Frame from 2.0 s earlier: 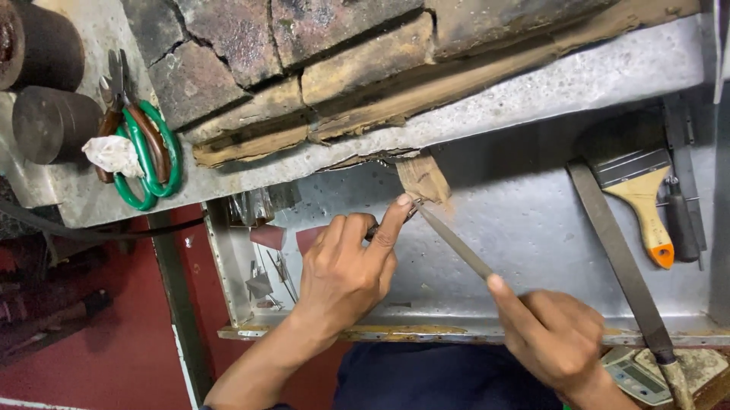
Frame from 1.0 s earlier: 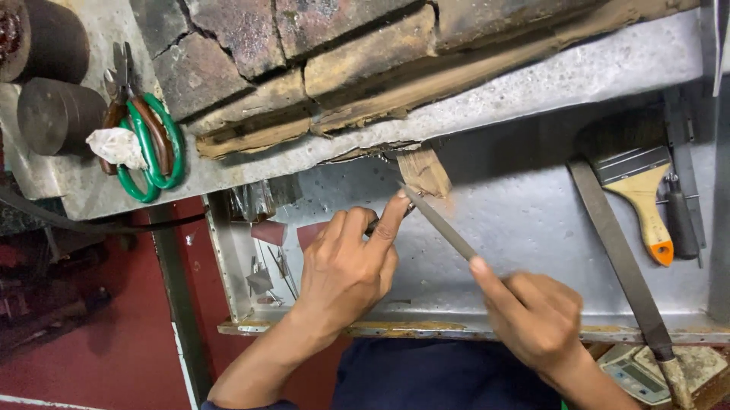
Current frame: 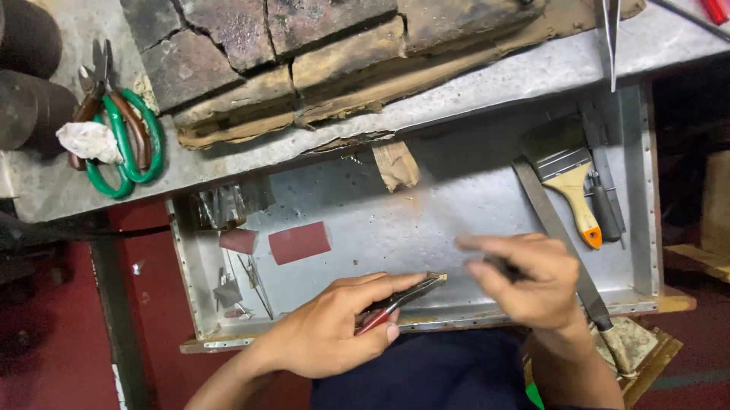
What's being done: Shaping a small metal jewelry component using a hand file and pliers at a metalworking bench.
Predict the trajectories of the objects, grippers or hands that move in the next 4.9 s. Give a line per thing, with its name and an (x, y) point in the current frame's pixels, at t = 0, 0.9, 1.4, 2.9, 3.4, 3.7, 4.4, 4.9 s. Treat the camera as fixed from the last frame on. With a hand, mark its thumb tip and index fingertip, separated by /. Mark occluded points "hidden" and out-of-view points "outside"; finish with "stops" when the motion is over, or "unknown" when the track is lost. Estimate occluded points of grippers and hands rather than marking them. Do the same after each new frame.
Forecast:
pointed steel hand file: (470, 236) (452, 236) (475, 223) (412, 206) (407, 207) (410, 207) (435, 216) (418, 208)
red-handled pliers: (388, 309) (379, 302) (392, 276) hidden hidden hidden hidden hidden
small metal jewelry piece: (441, 277) (435, 266) (436, 260) (379, 188) stops
left hand: (394, 328)/(426, 276) (364, 327)/(419, 271) (371, 299)/(409, 255) (340, 228)/(375, 185) (341, 234)/(376, 184) stops
right hand: (466, 266)/(466, 245) (431, 277)/(438, 243) (434, 270)/(459, 254) (413, 212)/(407, 219) (409, 214)/(409, 228) (412, 213)/(412, 227) (436, 225)/(424, 210) (421, 215)/(412, 203)

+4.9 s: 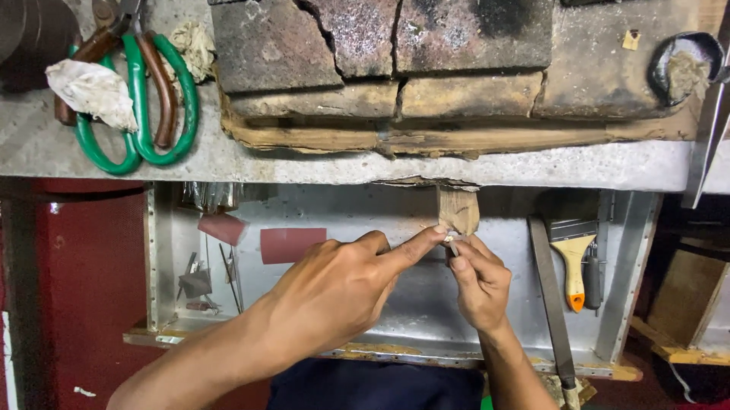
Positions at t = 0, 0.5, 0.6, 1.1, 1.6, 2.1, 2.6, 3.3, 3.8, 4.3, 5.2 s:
pointed steel hand file: (453, 251) (452, 247) (456, 249) (460, 252) (452, 248) (462, 254) (457, 255) (527, 287) (524, 323) (506, 281) (482, 252)
red-handled pliers: hidden hidden hidden hidden hidden hidden hidden (446, 291) (456, 316) (450, 290) (394, 245)
small metal jewelry piece: (449, 237) (451, 237) (451, 236) (451, 237) (451, 236) (452, 237) (454, 237) (472, 280) (479, 310) (469, 273) (447, 231)
left hand: (386, 274)/(438, 229) (387, 273)/(439, 229) (390, 272)/(441, 228) (391, 273)/(440, 230) (386, 274)/(439, 230) (387, 274)/(441, 231) (390, 278)/(442, 232) (415, 318)/(451, 261) (408, 345)/(465, 301) (414, 330)/(457, 269) (382, 261)/(447, 231)
right hand: (456, 260)/(445, 242) (461, 258)/(453, 236) (464, 260)/(459, 238) (464, 265)/(457, 240) (459, 258)/(453, 234) (465, 268)/(459, 242) (459, 266)/(455, 244) (457, 288)/(482, 261) (467, 320)/(469, 283) (470, 295)/(488, 260) (503, 304)/(508, 289)

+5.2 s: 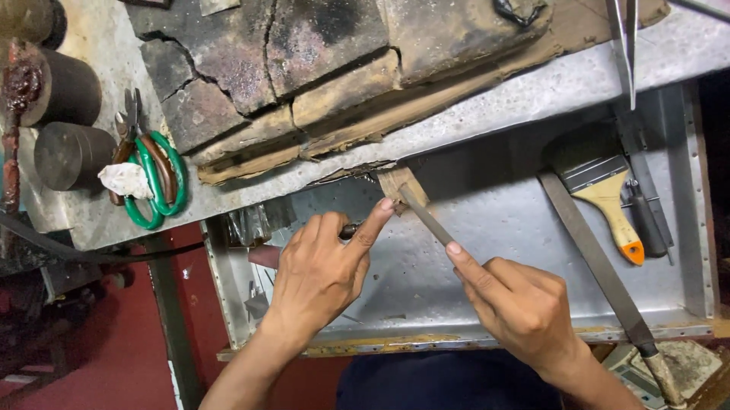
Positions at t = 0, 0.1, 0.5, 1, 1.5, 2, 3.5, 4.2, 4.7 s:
left hand: (355, 248)/(385, 206) (356, 247)/(386, 207) (356, 246)/(386, 208) (360, 240)/(387, 208) (358, 243)/(386, 207) (358, 241)/(386, 207) (359, 246)/(389, 208) (358, 233)/(392, 207) (356, 232)/(392, 208)
right hand: (470, 263)/(454, 245) (466, 260)/(451, 244) (469, 262)/(453, 249) (468, 248)/(445, 237) (486, 260)/(469, 246) (470, 261)/(452, 247) (475, 258)/(454, 246) (458, 244)/(442, 231) (476, 262)/(458, 248)

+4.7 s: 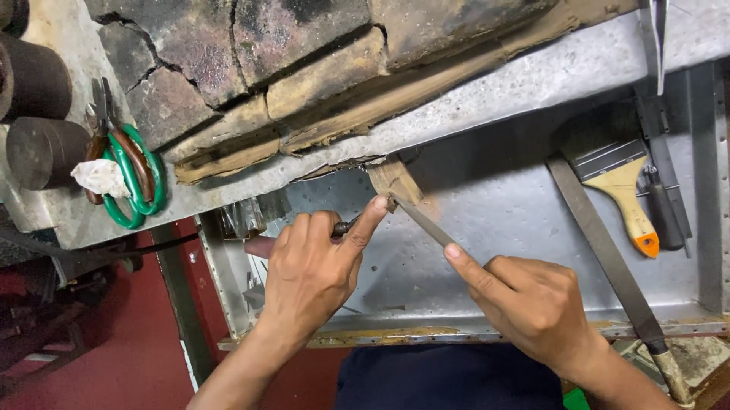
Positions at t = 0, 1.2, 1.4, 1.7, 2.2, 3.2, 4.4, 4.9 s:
pointed steel hand file: (424, 222) (463, 275) (456, 281) (457, 273) (478, 211) (431, 235) (440, 243) (416, 227)
red-handled pliers: (341, 229) (398, 337) (396, 337) (394, 333) (357, 249) (361, 240) stops
small metal jewelry piece: (391, 204) (447, 297) (443, 295) (446, 291) (398, 210) (396, 217) (400, 216) (393, 220)
left hand: (345, 230)/(380, 206) (387, 360)/(438, 297) (380, 363)/(430, 304) (382, 356)/(428, 299) (374, 259)/(370, 220) (368, 241)/(385, 215) stops
right hand: (471, 262)/(451, 250) (445, 313)/(442, 279) (443, 312)/(438, 280) (445, 305)/(440, 276) (495, 270)/(499, 242) (484, 273)/(469, 260) (493, 282)/(479, 271) (472, 270)/(452, 254)

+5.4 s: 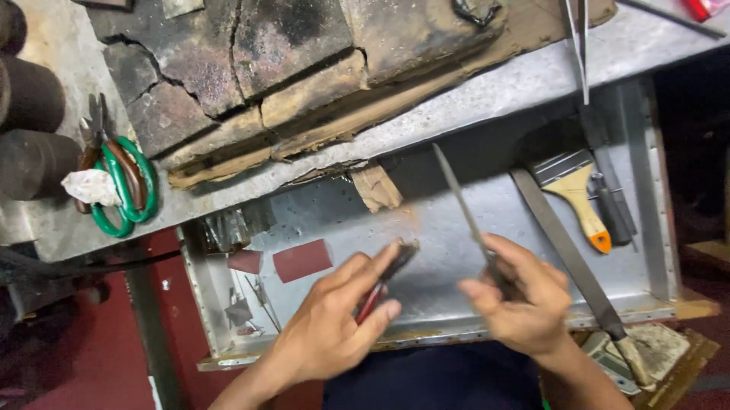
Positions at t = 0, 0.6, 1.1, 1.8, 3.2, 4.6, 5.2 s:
pointed steel hand file: (467, 212) (432, 247) (465, 207) (469, 215) (472, 213) (467, 227) (411, 218)
red-handled pliers: (380, 287) (377, 339) (367, 318) (374, 324) (357, 322) (358, 319) (326, 219)
small metal jewelry piece: (414, 244) (434, 307) (428, 285) (428, 281) (418, 287) (416, 274) (370, 203)
left hand: (397, 305)/(393, 239) (377, 360)/(417, 307) (366, 338)/(396, 278) (364, 346)/(403, 285) (341, 350)/(395, 286) (356, 334)/(389, 276) (332, 223)/(353, 202)
right hand: (464, 278)/(485, 237) (445, 318)/(414, 278) (431, 290)/(439, 283) (434, 288)/(434, 274) (426, 298)/(426, 254) (423, 288)/(426, 257) (463, 263)/(445, 253)

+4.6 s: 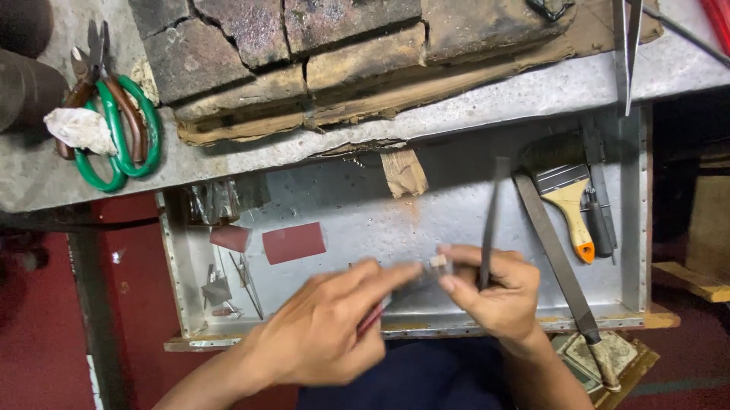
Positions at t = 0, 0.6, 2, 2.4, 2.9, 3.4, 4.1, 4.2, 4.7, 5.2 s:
pointed steel hand file: (492, 223) (434, 209) (423, 202) (430, 212) (429, 208) (428, 208) (435, 211) (433, 214) (426, 207) (438, 218)
red-handled pliers: (381, 305) (346, 200) (343, 200) (344, 202) (349, 205) stops
small metal jewelry piece: (439, 264) (392, 189) (391, 194) (391, 193) (396, 193) stops
left hand: (375, 320)/(418, 263) (346, 205)/(382, 185) (343, 207)/(380, 185) (339, 207)/(380, 185) (347, 203)/(388, 189) (351, 204)/(388, 188) (342, 213)/(386, 188) stops
right hand: (440, 280)/(445, 249) (479, 259)/(468, 246) (467, 246)/(454, 234) (485, 263)/(463, 249) (476, 255)/(461, 242) (476, 252)/(459, 242) (485, 254)/(469, 245) (479, 260)/(469, 249) (473, 249)/(457, 240) (485, 261)/(469, 252)

